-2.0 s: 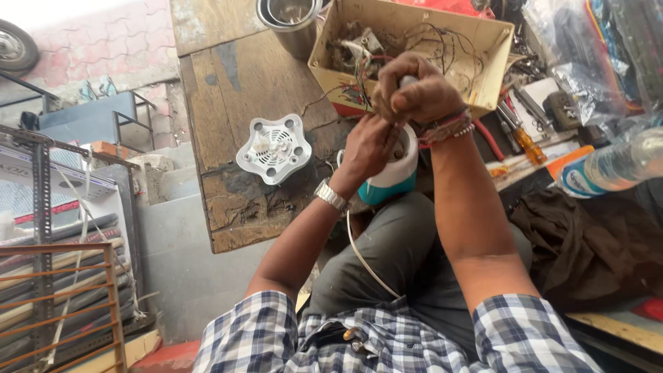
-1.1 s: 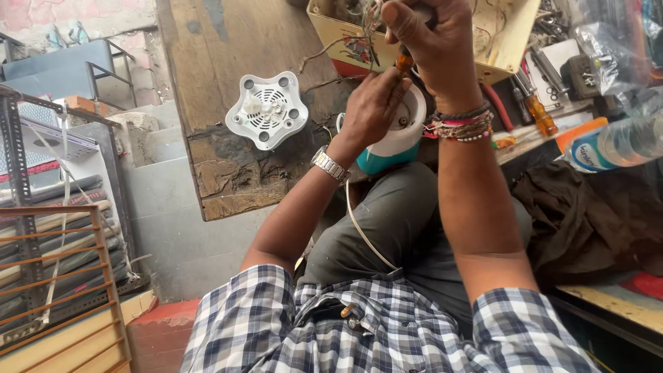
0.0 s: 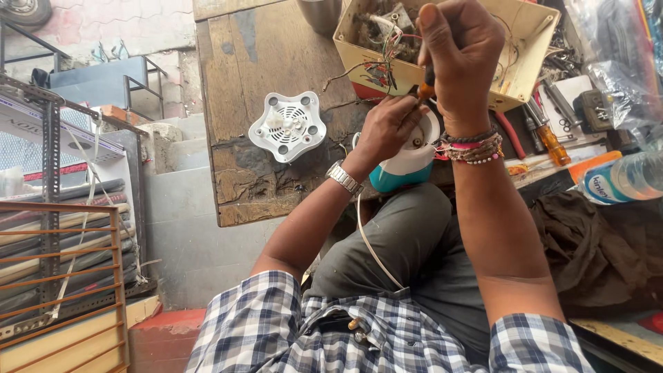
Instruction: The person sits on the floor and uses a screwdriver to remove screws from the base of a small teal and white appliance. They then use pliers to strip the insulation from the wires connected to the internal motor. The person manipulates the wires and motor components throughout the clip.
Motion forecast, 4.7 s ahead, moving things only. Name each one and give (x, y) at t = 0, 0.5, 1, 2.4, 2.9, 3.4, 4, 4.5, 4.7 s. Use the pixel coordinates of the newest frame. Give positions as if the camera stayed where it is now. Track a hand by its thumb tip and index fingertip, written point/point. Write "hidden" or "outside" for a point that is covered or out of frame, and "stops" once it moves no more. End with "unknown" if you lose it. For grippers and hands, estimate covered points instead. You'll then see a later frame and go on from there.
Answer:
black and orange screwdriver: (426, 89) (425, 89) (421, 91) (423, 97) hidden hidden (428, 104) (429, 89) (429, 90)
left hand: (426, 113)/(414, 113) (427, 110)/(413, 115) (424, 110)/(414, 112) (421, 113)/(426, 99) (425, 108)/(422, 110) (427, 110)/(426, 108) (429, 115)/(422, 114) stops
right hand: (432, 15)/(427, 31) (426, 15)/(417, 41) (412, 25)/(409, 36) (402, 44)/(399, 57) unknown

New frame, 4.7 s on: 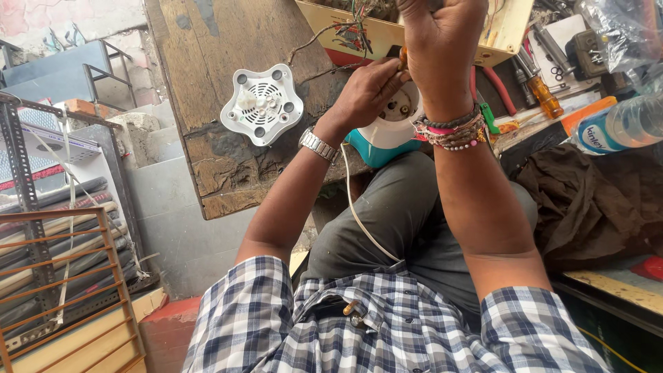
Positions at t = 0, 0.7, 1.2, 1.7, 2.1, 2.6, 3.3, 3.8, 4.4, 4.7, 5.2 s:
black and orange screwdriver: (403, 54) (408, 52) (411, 61) (398, 54) (400, 61) (415, 52) (420, 59) (413, 69) (412, 71) (411, 48) (410, 47)
right hand: outside/(408, 13) outside/(396, 12) (414, 16)/(402, 20) outside/(376, 19) outside outside/(412, 6) outside/(430, 4) (429, 19)/(434, 44) (401, 20)/(402, 42) outside/(405, 14) (538, 3)/outside

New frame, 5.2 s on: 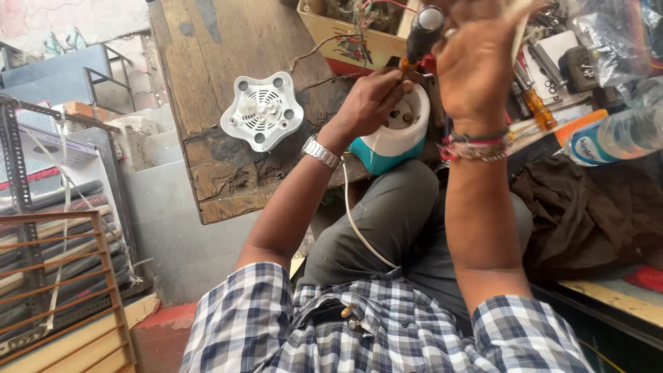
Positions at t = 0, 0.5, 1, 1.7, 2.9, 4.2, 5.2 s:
black and orange screwdriver: (409, 62) (404, 68) (414, 78) (404, 61) (414, 74) (407, 79) (416, 65)
right hand: (530, 26)/outside (530, 27)/(480, 5) (418, 7)/(406, 27) (409, 2)/(403, 30) (423, 3)/(439, 34) (417, 19)/(405, 35) (428, 9)/(418, 37)

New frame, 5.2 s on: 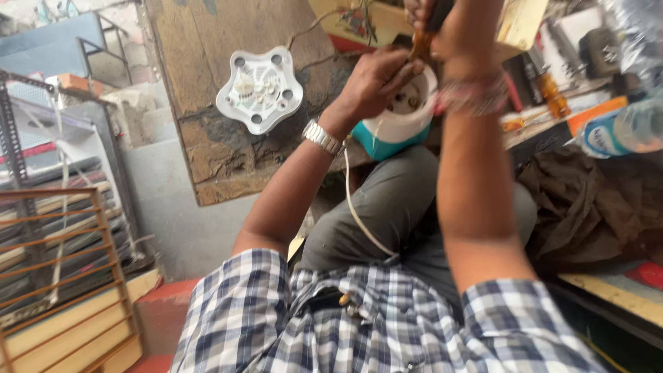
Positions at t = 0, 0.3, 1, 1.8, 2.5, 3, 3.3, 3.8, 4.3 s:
black and orange screwdriver: (422, 39) (417, 41) (407, 43) stops

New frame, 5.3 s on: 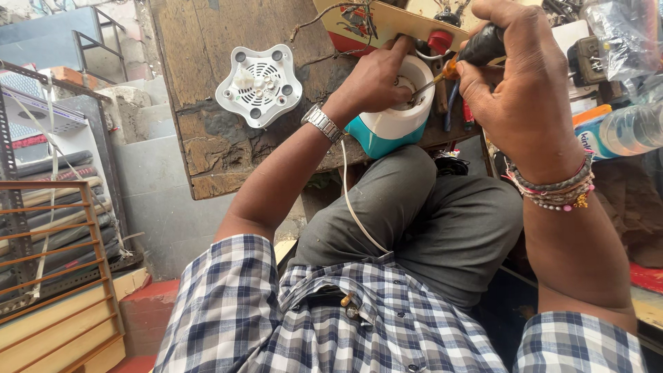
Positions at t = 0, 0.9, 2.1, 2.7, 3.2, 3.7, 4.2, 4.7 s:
black and orange screwdriver: (453, 68) (443, 70) (435, 102) (441, 105) (437, 79) (507, 108) (569, 113) (499, 89)
teal and white appliance housing: (391, 112) (391, 112) (391, 112) (391, 112) (391, 112) (405, 109) (419, 100) (421, 95)
left hand: (408, 92)/(410, 47) (410, 93)/(413, 49) (429, 99)/(435, 72) (428, 94)/(430, 70) (424, 92)/(427, 67) (409, 121)/(397, 52) (419, 128)/(401, 37) (431, 130)/(413, 34)
right hand: (467, 65)/(484, 19) (438, 80)/(460, 36) (429, 107)/(451, 76) (410, 117)/(457, 85) (419, 118)/(418, 84) (523, 120)/(547, 104) (582, 133)/(594, 123) (459, 138)/(488, 89)

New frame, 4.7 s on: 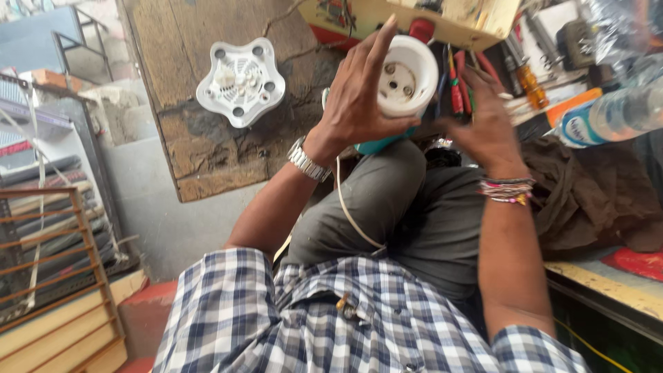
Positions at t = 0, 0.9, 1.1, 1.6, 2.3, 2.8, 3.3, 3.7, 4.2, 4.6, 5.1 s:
black and orange screwdriver: (481, 78) hidden hidden hidden (474, 96) stops
teal and white appliance housing: (394, 88) (421, 93) (426, 93) (431, 88) (370, 102) (371, 102) (389, 96) (407, 90) (409, 90) (367, 98) (375, 86)
metal electric motor with wires: hidden hidden hidden hidden hidden (300, 122) (311, 120) (321, 109) (313, 111) (250, 125) (306, 81)
left hand: (413, 123)/(386, 25) (340, 110)/(329, 76) (361, 130)/(360, 85) (386, 113)/(375, 78) (299, 115)/(307, 87) (311, 145)/(272, 110) (321, 142)/(293, 101) (324, 133)/(308, 78) (323, 129)/(304, 85) (245, 121)/(233, 105) (285, 85)/(286, 45)
right hand: (445, 130)/(470, 79) (422, 140)/(510, 72) (426, 141)/(513, 71) (429, 134)/(516, 70) (389, 129)/(441, 68) (392, 126)/(439, 71) (399, 131)/(454, 81) (408, 129)/(468, 83) (408, 129)/(467, 83) (363, 131)/(400, 82) (379, 125)/(425, 70)

